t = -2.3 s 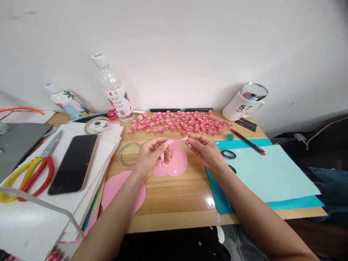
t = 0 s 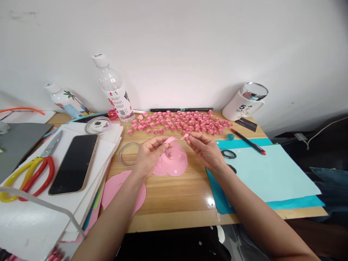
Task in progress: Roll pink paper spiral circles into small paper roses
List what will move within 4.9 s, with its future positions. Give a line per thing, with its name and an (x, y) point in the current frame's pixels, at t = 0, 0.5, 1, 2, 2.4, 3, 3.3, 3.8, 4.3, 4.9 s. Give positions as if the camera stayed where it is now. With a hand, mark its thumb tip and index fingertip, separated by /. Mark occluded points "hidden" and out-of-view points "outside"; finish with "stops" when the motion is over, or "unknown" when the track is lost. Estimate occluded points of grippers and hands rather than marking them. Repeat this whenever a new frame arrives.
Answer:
pink paper spiral rose: (173, 141) (175, 145) (177, 145) (173, 147) (174, 147) (175, 148) (175, 153) (174, 151) stops
left hand: (170, 145)/(170, 139) (172, 148)/(171, 141) (176, 156)/(175, 140) (172, 147)/(173, 139) (173, 149)/(174, 140) (174, 150)/(177, 145) (176, 152)/(179, 146) (172, 147)/(176, 144) stops
right hand: (190, 138)/(191, 134) (191, 140)/(194, 138) (191, 139)/(192, 135) (191, 138)/(192, 136) (189, 140)/(191, 138) (189, 140)/(190, 137) (188, 142)/(192, 141) (188, 140)/(190, 137) (189, 141)/(191, 141) (188, 142)/(190, 142)

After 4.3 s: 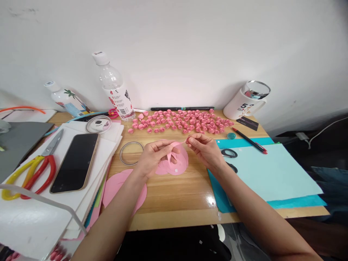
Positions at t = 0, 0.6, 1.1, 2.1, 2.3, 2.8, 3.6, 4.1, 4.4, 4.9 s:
pink paper spiral rose: (174, 149) (175, 148) (175, 148) (178, 149) (177, 147) (177, 149) (179, 152) (179, 150) (182, 149) (182, 151)
left hand: (174, 146)/(178, 145) (175, 147)/(179, 143) (174, 146)/(178, 144) (176, 149)/(177, 143) (174, 149)/(176, 139) (174, 146)/(175, 144) (177, 148)/(177, 154) (175, 148)/(175, 144) (179, 153)/(177, 144) (180, 155)/(179, 144)
right hand: (190, 139)/(192, 140) (189, 141)/(191, 141) (189, 141)/(191, 141) (190, 139)/(193, 139) (192, 138)/(194, 138) (190, 139)/(191, 136) (187, 142)/(190, 141) (187, 142)/(187, 140) (186, 144)/(190, 142) (185, 145)/(189, 143)

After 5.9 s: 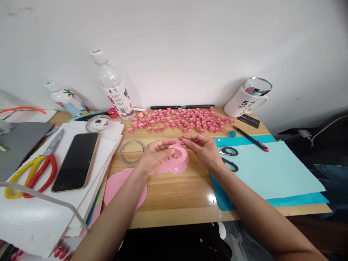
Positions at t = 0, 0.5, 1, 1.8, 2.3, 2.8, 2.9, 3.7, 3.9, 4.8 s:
left hand: (177, 151)/(177, 143) (181, 154)/(180, 144) (180, 153)/(180, 148) (181, 152)/(182, 145) (179, 151)/(181, 144) (182, 153)/(183, 147) (182, 153)/(183, 147) (179, 149)/(180, 146) (177, 147)/(177, 146) (176, 147)/(175, 145)
right hand: (185, 141)/(184, 138) (184, 144)/(184, 141) (184, 144)/(187, 142) (184, 145)/(187, 142) (184, 143)/(182, 140) (182, 150)/(187, 145) (181, 149)/(187, 146) (181, 150)/(183, 146) (181, 149)/(180, 146) (179, 147)/(177, 146)

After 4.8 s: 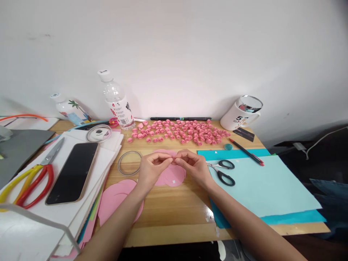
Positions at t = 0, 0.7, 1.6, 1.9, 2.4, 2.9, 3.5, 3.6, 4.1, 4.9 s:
left hand: (175, 160)/(174, 159) (170, 156)/(167, 155) (181, 166)/(178, 165) (172, 156)/(169, 156) (175, 157)/(172, 160) (173, 157)/(173, 157) (176, 160)/(174, 159) (175, 159)/(173, 158) (176, 159)/(174, 156) (178, 162)/(175, 158)
right hand: (177, 160)/(176, 159) (175, 161)/(176, 153) (179, 161)/(180, 155) (176, 166)/(174, 166) (176, 167)/(169, 168) (177, 165)/(174, 163) (178, 159)/(178, 162) (178, 159)/(177, 160) (178, 161)/(177, 153) (177, 160)/(178, 154)

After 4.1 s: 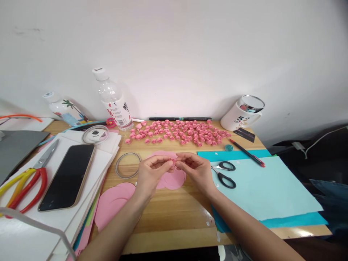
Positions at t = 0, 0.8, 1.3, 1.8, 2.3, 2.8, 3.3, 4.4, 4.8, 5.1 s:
left hand: (176, 162)/(173, 159) (178, 166)/(175, 161) (179, 166)/(177, 162) (177, 166)/(178, 161) (177, 167)/(179, 165) (178, 169)/(178, 166) (175, 169)/(175, 165) (175, 167)/(175, 155) (174, 165)/(176, 161) (177, 167)/(175, 156)
right hand: (178, 164)/(177, 156) (177, 163)/(178, 157) (178, 163)/(178, 157) (178, 164)/(180, 158) (178, 161)/(179, 158) (179, 161)/(183, 160) (177, 164)/(178, 161) (180, 164)/(183, 167) (179, 166)/(185, 171) (179, 164)/(188, 167)

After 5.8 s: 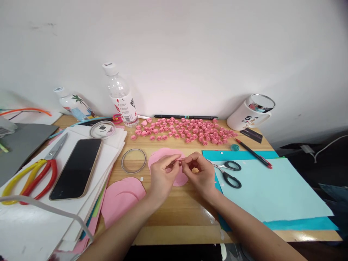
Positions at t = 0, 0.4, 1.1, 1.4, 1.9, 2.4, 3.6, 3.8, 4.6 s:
pink paper spiral rose: (181, 160) (151, 141) (142, 139) (147, 141) (132, 138) (125, 137) (125, 136) (143, 139) (142, 140)
thin roll of double-sided tape: (134, 160) (134, 160) (147, 154) (157, 160) (156, 156) (150, 153) (147, 151) (153, 156) (149, 155)
black-handled scissors: (227, 171) (227, 171) (227, 171) (227, 171) (223, 169) (188, 178) (208, 162) (219, 170) (219, 171)
left hand: (179, 162)/(183, 157) (150, 145)/(152, 136) (141, 143)/(142, 134) (147, 144)/(145, 135) (134, 139)/(130, 132) (126, 137)/(121, 132) (125, 139)/(120, 131) (142, 143)/(144, 135) (143, 145)/(145, 138)
right hand: (183, 164)/(186, 165) (173, 167)/(167, 168) (153, 166)/(150, 165) (167, 168)/(157, 162) (240, 177)/(227, 165) (184, 188)/(184, 160) (208, 165)/(204, 150) (223, 175)/(212, 163) (207, 161)/(208, 162)

